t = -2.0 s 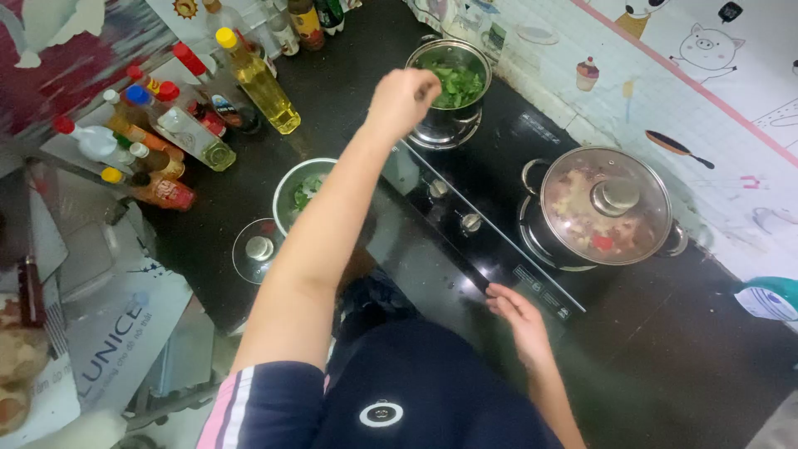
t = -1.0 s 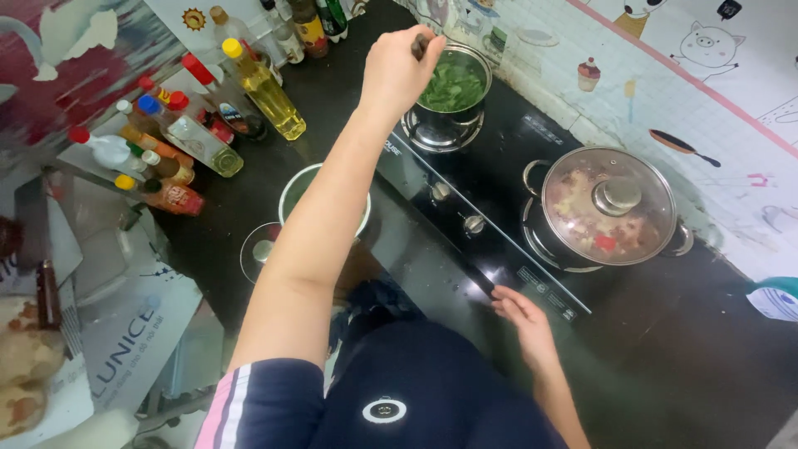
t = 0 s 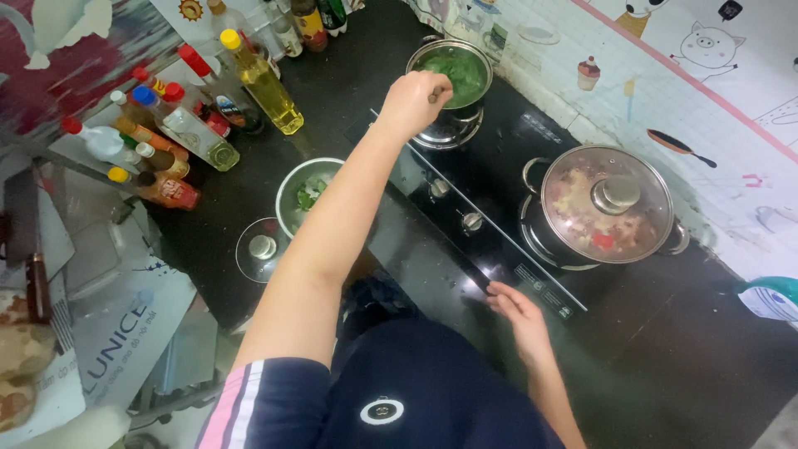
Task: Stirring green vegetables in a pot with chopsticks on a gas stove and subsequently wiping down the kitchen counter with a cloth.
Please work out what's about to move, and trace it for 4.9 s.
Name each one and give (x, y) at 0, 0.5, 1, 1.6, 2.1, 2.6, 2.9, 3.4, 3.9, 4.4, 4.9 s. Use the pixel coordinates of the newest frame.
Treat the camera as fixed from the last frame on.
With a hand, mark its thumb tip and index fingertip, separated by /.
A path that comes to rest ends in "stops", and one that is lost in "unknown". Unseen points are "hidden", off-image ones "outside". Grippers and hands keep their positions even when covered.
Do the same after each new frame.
pair of long wooden chopsticks: (438, 92) (418, 61) (434, 85) (453, 98) (417, 60) (450, 86) (425, 76) (425, 51) (440, 60) (425, 56) (436, 96)
left hand: (449, 93)/(448, 91) (435, 49)/(426, 56) (459, 81)/(456, 81) (468, 95)/(463, 95) (435, 46)/(429, 53) (473, 82)/(471, 81) (445, 74)/(442, 75) (447, 48)/(441, 43) (460, 46)/(445, 53) (448, 40)/(438, 44) (455, 98)/(453, 93)

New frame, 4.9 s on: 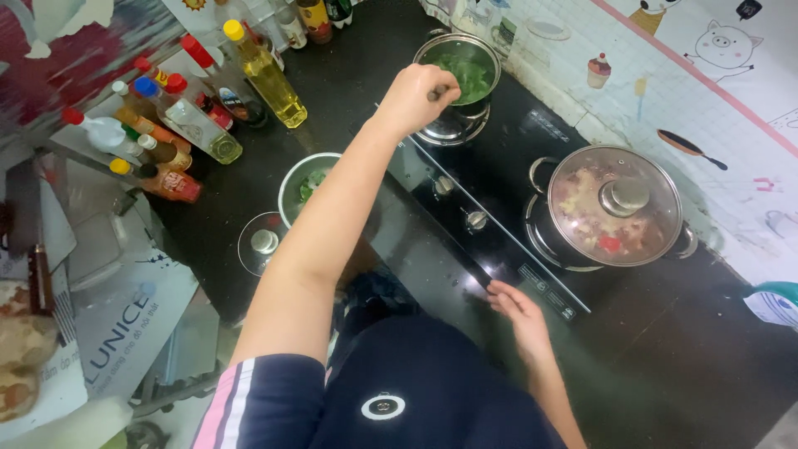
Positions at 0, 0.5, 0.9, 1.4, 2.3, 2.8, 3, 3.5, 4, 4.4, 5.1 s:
pair of long wooden chopsticks: (439, 92) (432, 77) (417, 62) (416, 67) (392, 112) (249, 211) (229, 251) (212, 293) (221, 285) (223, 290) (227, 288)
large handful of green leaves: (308, 188) (308, 188) (308, 188) (308, 188) (308, 188) (308, 188) (308, 188) (267, 208) (266, 214) (278, 198) (277, 199)
left hand: (458, 95)/(456, 90) (456, 80)/(454, 75) (442, 60)/(438, 56) (437, 63)/(435, 63) (392, 119)/(391, 110) (210, 255)/(217, 247) (180, 315)/(190, 304) (167, 381)/(174, 369) (178, 361)/(186, 350) (183, 370)/(190, 358) (186, 364)/(193, 353)
right hand: (503, 296)/(494, 284) (502, 295)/(493, 283) (503, 296)/(495, 284) (503, 296)/(495, 284) (495, 286)/(486, 274) (440, 245)/(434, 231) (387, 227)/(380, 211) (333, 223)/(314, 203) (347, 199)/(341, 188) (338, 213)/(332, 202) (339, 208)/(336, 205)

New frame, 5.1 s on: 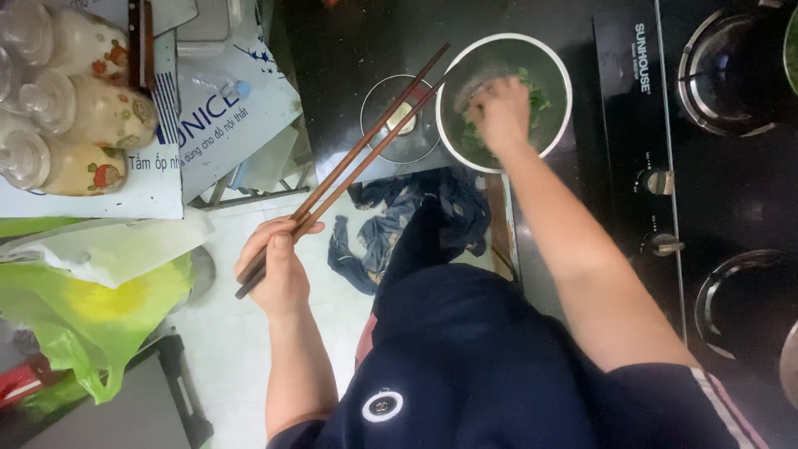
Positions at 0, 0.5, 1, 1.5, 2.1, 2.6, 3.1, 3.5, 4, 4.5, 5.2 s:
pair of long wooden chopsticks: (350, 167) (352, 172) (352, 173) (352, 174) (349, 178) (348, 175) (355, 171) (354, 170) (350, 169) (357, 172) (368, 174)
large handful of green leaves: (505, 109) (495, 122) (507, 115) (499, 118) (489, 121) (497, 106) (519, 90) (766, 15) outside outside hidden
left hand: (282, 236)/(289, 223) (288, 236)/(296, 223) (288, 236)/(296, 224) (289, 237)/(297, 225) (291, 236)/(298, 224) (287, 234)/(294, 222) (286, 224)/(293, 212) (282, 222)/(291, 207) (280, 222)/(288, 206) (282, 224)/(292, 210) (303, 231)/(309, 219)
right hand: (475, 110)/(475, 104) (490, 153)/(475, 101) (516, 112)/(503, 87) (509, 152)/(494, 95) (509, 111)/(496, 85) (492, 120)/(474, 102) (514, 100)/(509, 81) (733, 44)/(738, 2) outside outside outside

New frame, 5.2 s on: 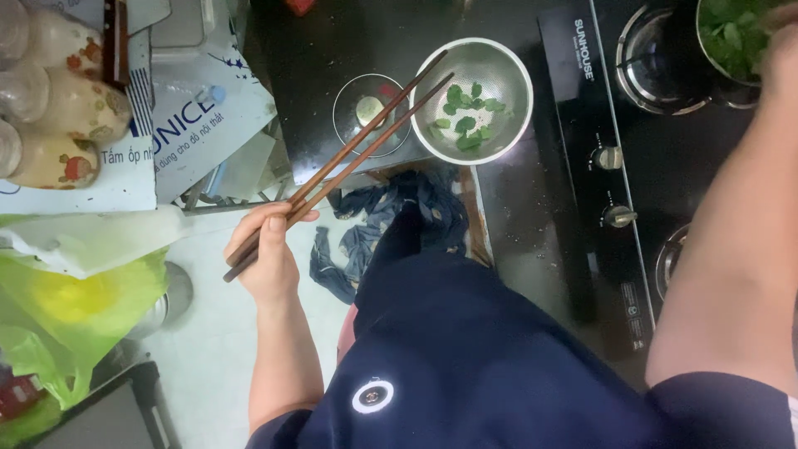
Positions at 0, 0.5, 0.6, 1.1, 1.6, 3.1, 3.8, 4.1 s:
small handful of green leaves: (466, 112) (466, 112) (466, 112) (466, 104) (465, 96) (470, 91) (796, 32) hidden
right hand: (782, 25)/(774, 23) (633, 30)/(633, 25) (539, 86)/(536, 60) (481, 136)/(468, 120) (462, 110)/(484, 78) (475, 105)/(467, 97) (764, 46)/(793, 33) outside

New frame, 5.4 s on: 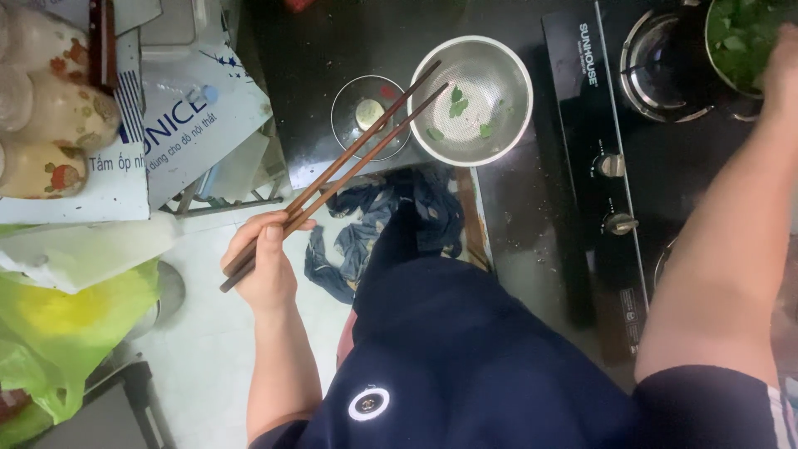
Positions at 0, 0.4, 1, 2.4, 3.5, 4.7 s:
pinch of green leaves: (458, 105) (458, 105) (464, 99) (452, 121) (503, 110) (516, 89)
right hand: (793, 32)/(777, 39) (526, 96)/(533, 79) (477, 108)/(482, 100) (448, 131)/(449, 126) (518, 110)/(514, 105) (526, 92)/(523, 88)

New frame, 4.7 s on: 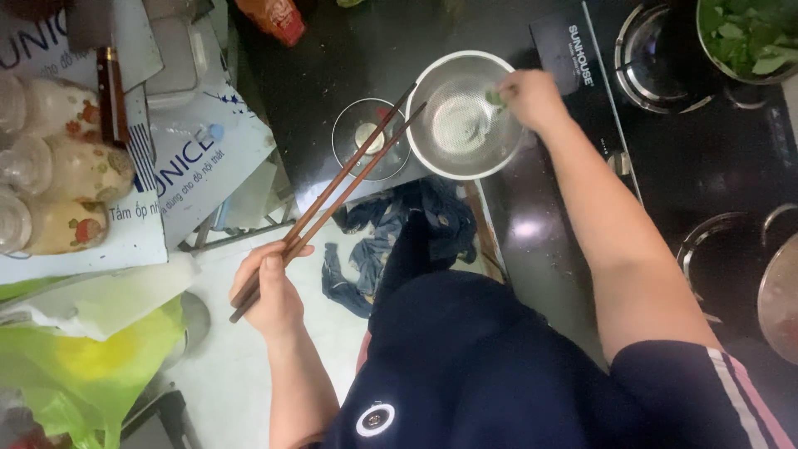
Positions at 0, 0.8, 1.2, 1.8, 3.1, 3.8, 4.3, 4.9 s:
pair of long wooden chopsticks: (330, 202) (331, 205) (327, 207) (329, 215) (539, 220) (615, 201) (763, 71) outside
steel mesh colander: (468, 115) (468, 115) (468, 115) (463, 107) outside (745, 425) (754, 437) (754, 437)
left hand: (271, 258)/(278, 245) (271, 259)/(277, 244) (266, 264)/(272, 249) (261, 278)/(267, 260) (467, 227)/(471, 211) (544, 209)/(551, 200) (754, 66)/(755, 57) outside
right hand: (508, 97)/(504, 93) (789, 6)/(797, 6) (728, 31)/(726, 25) (490, 143)/(482, 147) outside/(639, 448) (685, 419)/(671, 404) (642, 383)/(649, 387) (597, 354)/(642, 370)

